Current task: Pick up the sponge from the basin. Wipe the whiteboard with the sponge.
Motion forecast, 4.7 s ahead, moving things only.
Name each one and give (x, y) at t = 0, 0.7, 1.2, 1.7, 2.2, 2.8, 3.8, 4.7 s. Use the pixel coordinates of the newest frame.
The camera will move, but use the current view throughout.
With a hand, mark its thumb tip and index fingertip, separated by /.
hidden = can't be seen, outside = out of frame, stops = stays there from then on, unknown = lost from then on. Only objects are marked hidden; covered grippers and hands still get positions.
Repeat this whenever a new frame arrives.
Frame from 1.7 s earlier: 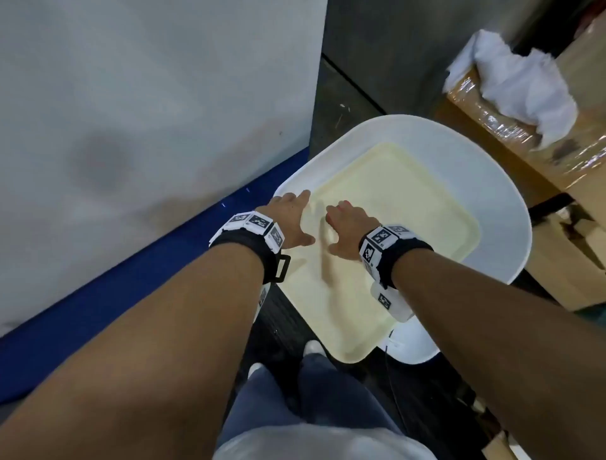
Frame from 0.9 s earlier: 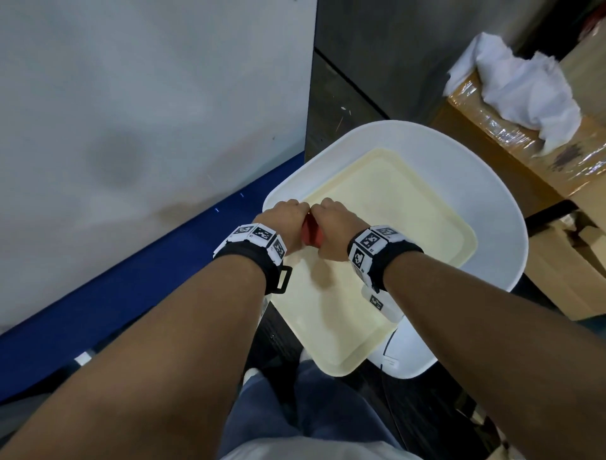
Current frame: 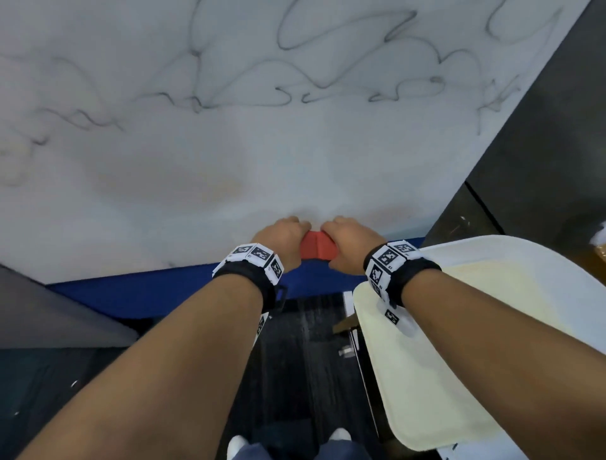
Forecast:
red sponge: (317, 245) (152, 200) (14, 118) outside outside outside hidden outside
left hand: (293, 256)/(302, 239) (140, 219)/(143, 190) (17, 153)/outside outside outside outside unknown
right hand: (331, 262)/(325, 240) (159, 217)/(155, 190) (30, 139)/(13, 103) outside outside outside unknown

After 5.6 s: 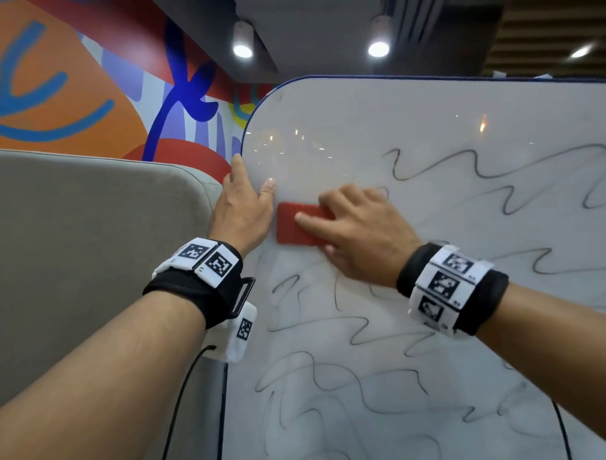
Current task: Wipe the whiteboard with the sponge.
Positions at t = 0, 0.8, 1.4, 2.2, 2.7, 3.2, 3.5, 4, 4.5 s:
red sponge: (313, 224) (347, 221) (384, 170) (388, 208) (417, 169) (427, 179) (436, 178) (468, 166) (463, 203)
left hand: (269, 178)/(239, 157) (302, 202)/(297, 150) (303, 206)/(295, 155) (320, 205)/(312, 157) (334, 208)/(333, 156) (356, 208)/(354, 155) (357, 208)/(359, 155) (377, 212)/(384, 154) (403, 226)/(413, 161)
right hand: (331, 243)/(309, 214) (364, 238)/(344, 209) (395, 200)/(384, 162) (408, 231)/(387, 199) (429, 199)/(416, 163) (440, 212)/(434, 173) (452, 210)/(440, 174) (479, 202)/(477, 160) (477, 237)/(470, 199)

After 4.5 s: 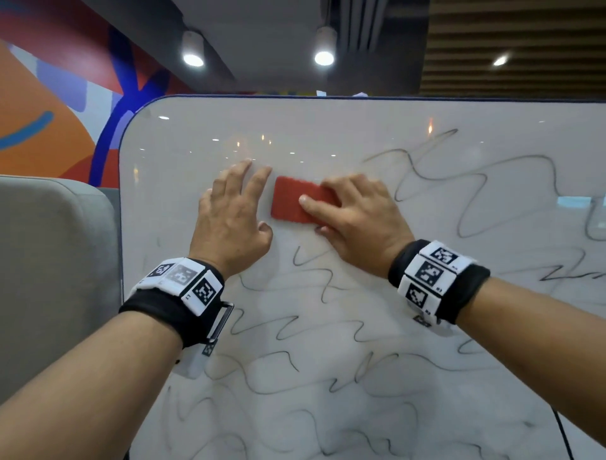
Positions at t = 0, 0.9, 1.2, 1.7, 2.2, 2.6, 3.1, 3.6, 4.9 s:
red sponge: (307, 202) (328, 202) (336, 196) (373, 194) (364, 152) (389, 167) (413, 181) (418, 164) (485, 190)
left hand: (262, 225)/(263, 168) (315, 228)/(312, 177) (326, 226)/(323, 176) (352, 219)/(357, 167) (355, 186)/(343, 133) (372, 193)/(368, 147) (392, 209)/(407, 159) (399, 197)/(411, 145) (461, 217)/(488, 168)
right hand: (324, 230)/(310, 198) (370, 219)/(391, 147) (422, 211)/(449, 146) (422, 213)/(447, 151) (437, 216)/(463, 153) (440, 216)/(465, 153) (440, 216)/(461, 155) (455, 216)/(486, 150) (500, 227)/(526, 149)

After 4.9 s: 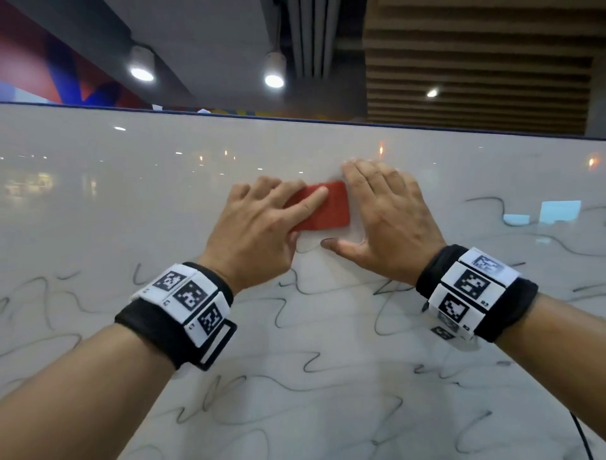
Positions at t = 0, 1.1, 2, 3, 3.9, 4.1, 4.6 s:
red sponge: (313, 207) (314, 246) (357, 220) (372, 225) (407, 247) (421, 215) (418, 243)
left hand: (293, 233)/(314, 186) (282, 259)/(264, 169) (306, 263)/(291, 177) (327, 264)/(322, 181) (360, 265)/(356, 184) (365, 266)/(366, 185) (374, 268)/(387, 172)
right hand: (326, 243)/(349, 168) (343, 274)/(330, 243) (384, 251)/(379, 219) (392, 265)/(394, 231) (436, 276)/(425, 244) (447, 249)/(439, 219) (450, 270)/(436, 241)

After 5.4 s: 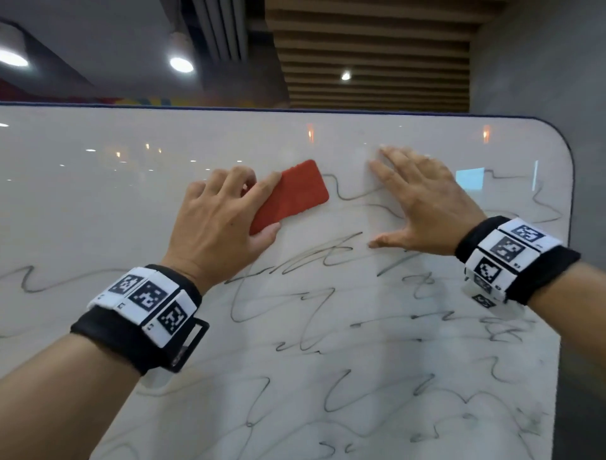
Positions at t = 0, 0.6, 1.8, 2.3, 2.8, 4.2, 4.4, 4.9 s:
red sponge: (285, 195) (310, 184) (358, 192) (370, 174) (336, 227) (415, 184) (399, 221) (401, 219)
left hand: (276, 224)/(270, 174) (302, 218)/(294, 169) (350, 206)/(329, 159) (280, 195)/(304, 160) (283, 194)/(300, 162) (350, 231)/(346, 174) (357, 232)/(354, 169) (363, 239)/(365, 173)
right hand: (371, 245)/(377, 163) (371, 244)/(377, 168) (377, 222)/(369, 180) (389, 204)/(377, 169) (364, 249)/(344, 220) (433, 216)/(425, 180) (421, 244)/(409, 213) (424, 243)/(411, 212)

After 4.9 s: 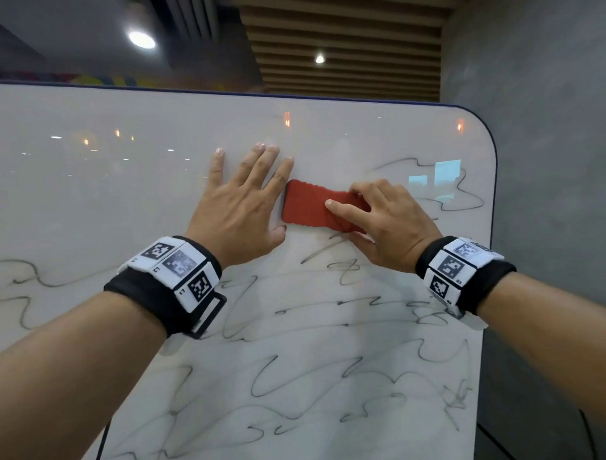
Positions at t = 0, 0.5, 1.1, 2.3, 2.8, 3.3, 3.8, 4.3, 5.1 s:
red sponge: (326, 206) (343, 185) (349, 207) (378, 200) (383, 203) (417, 176) (400, 209) (409, 196) (434, 171)
left hand: (284, 226)/(284, 158) (305, 228)/(305, 148) (336, 231)/(309, 151) (332, 228)/(317, 175) (334, 235)/(328, 172) (345, 234)/(344, 167) (353, 238)/(355, 173) (365, 238)/(369, 174) (373, 237)/(382, 167)
right hand: (348, 229)/(335, 198) (363, 217)/(356, 180) (369, 236)/(361, 203) (401, 229)/(394, 194) (410, 231)/(399, 196) (421, 216)/(428, 180) (424, 241)/(418, 205) (431, 224)/(422, 191) (452, 206)/(448, 170)

